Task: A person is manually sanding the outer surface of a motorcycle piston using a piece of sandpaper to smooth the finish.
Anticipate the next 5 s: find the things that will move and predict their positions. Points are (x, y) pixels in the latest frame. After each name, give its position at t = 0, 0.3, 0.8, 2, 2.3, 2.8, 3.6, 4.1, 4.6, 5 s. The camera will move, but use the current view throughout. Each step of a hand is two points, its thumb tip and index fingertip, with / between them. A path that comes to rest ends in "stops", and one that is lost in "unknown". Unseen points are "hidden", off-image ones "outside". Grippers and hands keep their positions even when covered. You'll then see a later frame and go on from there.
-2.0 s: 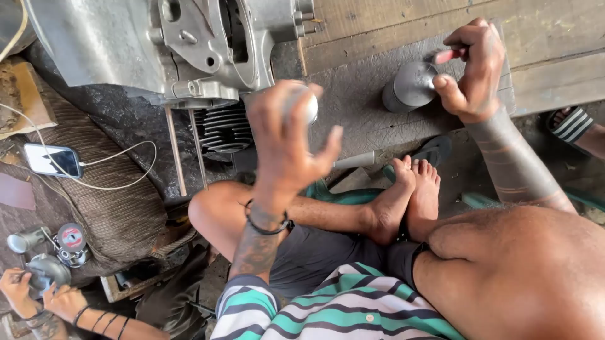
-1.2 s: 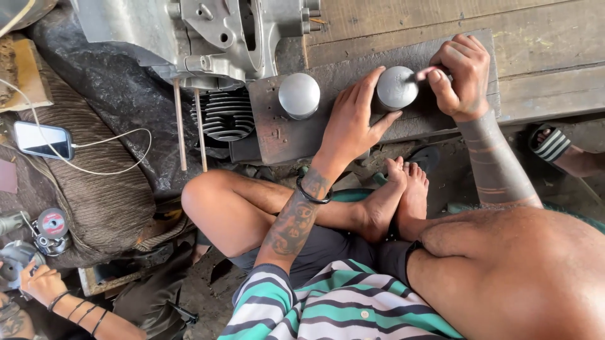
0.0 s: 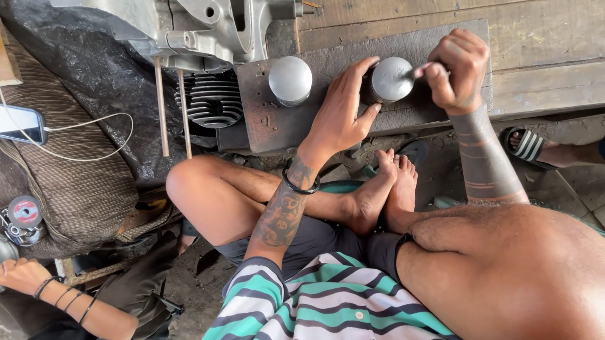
shiny silver piston: (290, 81) (290, 81) (290, 81) (292, 73) (275, 70) (273, 74) outside outside stops
dull grey piston with marked crown: (390, 81) (391, 81) (390, 81) (387, 79) (387, 79) (387, 79) (387, 79) (387, 79) (392, 71) (394, 69)
left hand: (377, 106)/(376, 61) (393, 108)/(374, 60) (383, 108)/(377, 66) (308, 89)/(274, 54) (290, 84)/(256, 51) (292, 85)/(255, 57) outside outside (401, 109)/(407, 42) (400, 108)/(402, 48)
right hand: (432, 68)/(435, 72) (427, 75)/(431, 72) (425, 62)/(432, 67) (431, 53)/(430, 71) (429, 54)/(420, 70) (429, 55)/(420, 72) (432, 53)/(424, 70) (431, 57)/(427, 74) (432, 48)/(421, 68) (439, 51)/(427, 65)

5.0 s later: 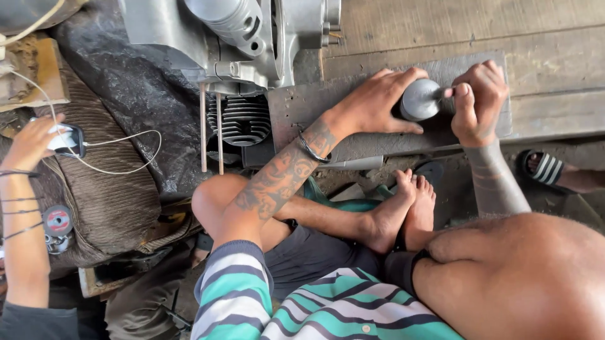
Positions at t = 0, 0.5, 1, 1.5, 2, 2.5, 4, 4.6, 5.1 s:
dull grey piston with marked crown: (420, 100) (411, 97) (402, 88) (407, 102) (405, 102) (404, 102) (402, 108) (405, 100) (379, 98)
red-handled small brush: (448, 93) (437, 101) (428, 103) (437, 88) (434, 80) (433, 80) (433, 96) hidden hidden
left hand: (426, 136)/(427, 81) (413, 131)/(411, 82) (400, 118)/(404, 76) (415, 138)/(411, 79) (415, 137)/(408, 84) (417, 136)/(410, 89) (404, 92)/(387, 95) (406, 87)/(385, 92) (370, 178)/(364, 182)
right hand: (465, 85)/(451, 97) (458, 82)/(455, 98) (444, 80)/(445, 91) (455, 71)/(449, 88) (449, 70)/(445, 89) (450, 70)/(447, 92) (436, 93)/(442, 97) unknown

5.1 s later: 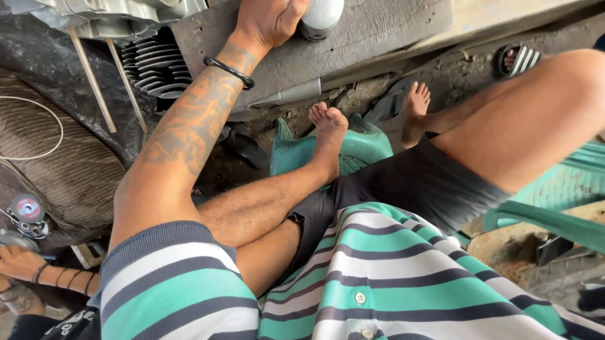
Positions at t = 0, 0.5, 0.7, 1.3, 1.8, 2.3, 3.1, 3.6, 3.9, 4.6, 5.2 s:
dull grey piston with marked crown: (321, 16) (309, 22) (311, 30) (311, 12) (311, 24) (311, 31) (314, 39) (310, 34) (306, 27) (284, 47) (277, 37)
left hand: (327, 113)/(323, 118) (301, 9)/(295, 13) (304, 12)/(297, 18) outside (298, 15)/outside (327, 65)/outside (326, 71)/(310, 12) (322, 68)/(304, 13) (320, 57)/(296, 2) (295, 75)/(271, 23) (296, 70)/(267, 18)

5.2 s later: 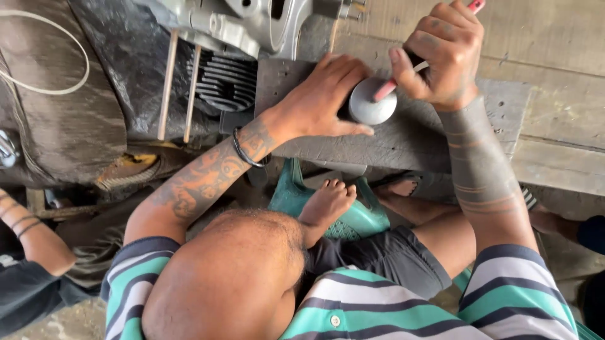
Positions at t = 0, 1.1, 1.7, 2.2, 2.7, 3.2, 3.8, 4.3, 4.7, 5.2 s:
red-handled small brush: (416, 69) (424, 66) (414, 78) (432, 62) (425, 72) (425, 61) (415, 75) (428, 54) (431, 48) (420, 48)
right hand: (394, 50)/(413, 57) (402, 55)/(420, 65) (391, 66)/(411, 72) (403, 53)/(422, 61) (395, 62)/(416, 67) (398, 50)/(418, 60) (396, 62)/(411, 72) (410, 42)/(421, 55) (408, 30)/(419, 50) (398, 33)/(410, 53)

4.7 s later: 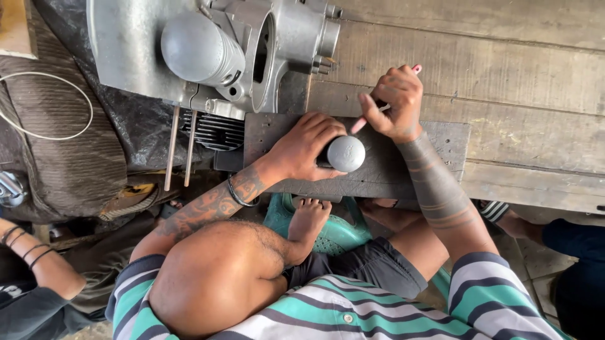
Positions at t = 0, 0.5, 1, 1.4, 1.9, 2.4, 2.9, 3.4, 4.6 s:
red-handled small brush: (382, 109) (372, 110) (378, 121) (378, 124) (373, 125) (377, 107) (374, 128) (370, 121) (372, 129)
right hand: (362, 98)/(374, 108) (353, 102)/(366, 112) (358, 112)/(372, 122) (357, 113)/(374, 123) (357, 112)/(372, 124) (359, 98)/(373, 111) (357, 120)/(371, 127) (354, 112)/(366, 121) (352, 116)/(370, 121)

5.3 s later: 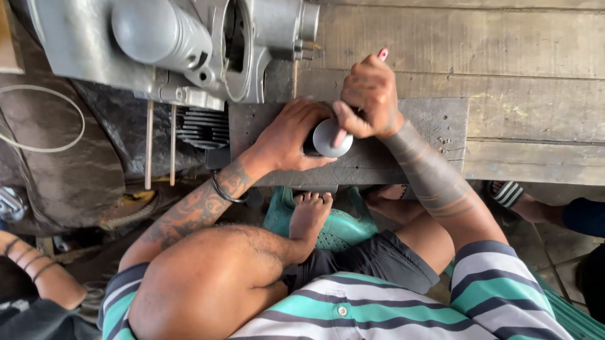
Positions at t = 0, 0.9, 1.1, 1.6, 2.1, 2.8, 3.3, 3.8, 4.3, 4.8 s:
red-handled small brush: (354, 111) (368, 95) (358, 99) (368, 92) (364, 111) (370, 102) (353, 119) (365, 99) (363, 111) (371, 92)
right hand: (341, 94)/(355, 105) (347, 85)/(362, 99) (340, 89)/(357, 102) (346, 80)/(364, 96) (342, 97)/(361, 106) (346, 96)/(368, 107) (335, 105)/(356, 114) (343, 89)/(363, 101) (339, 101)/(363, 108) (349, 82)/(369, 93)

